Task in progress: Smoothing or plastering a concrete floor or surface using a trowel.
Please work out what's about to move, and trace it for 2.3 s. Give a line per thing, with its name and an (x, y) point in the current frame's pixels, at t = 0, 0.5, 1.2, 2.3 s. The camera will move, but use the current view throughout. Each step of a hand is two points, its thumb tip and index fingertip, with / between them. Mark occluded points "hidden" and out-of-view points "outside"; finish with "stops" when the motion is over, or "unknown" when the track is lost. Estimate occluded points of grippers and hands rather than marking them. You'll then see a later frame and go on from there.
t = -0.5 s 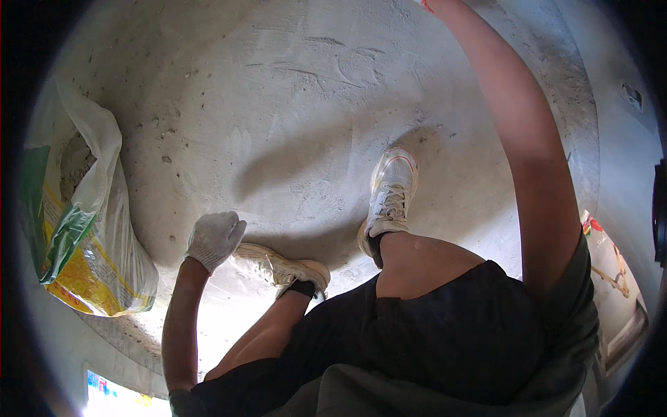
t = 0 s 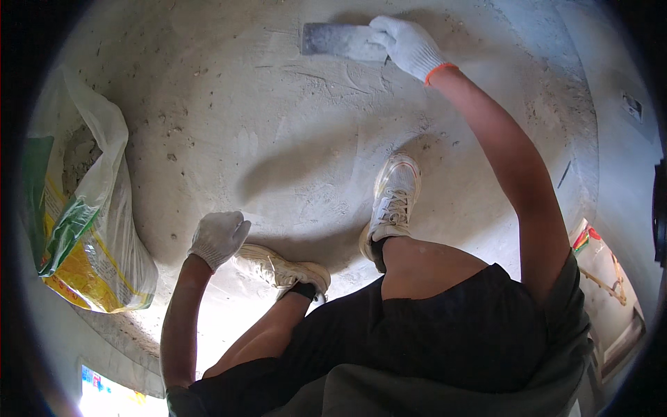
steel plastering trowel: (346, 41) (419, 29) (402, 40) (375, 57)
right hand: (373, 33)/(375, 26) (438, 44)/(439, 41) (419, 52)/(422, 50) (401, 68)/(400, 65)

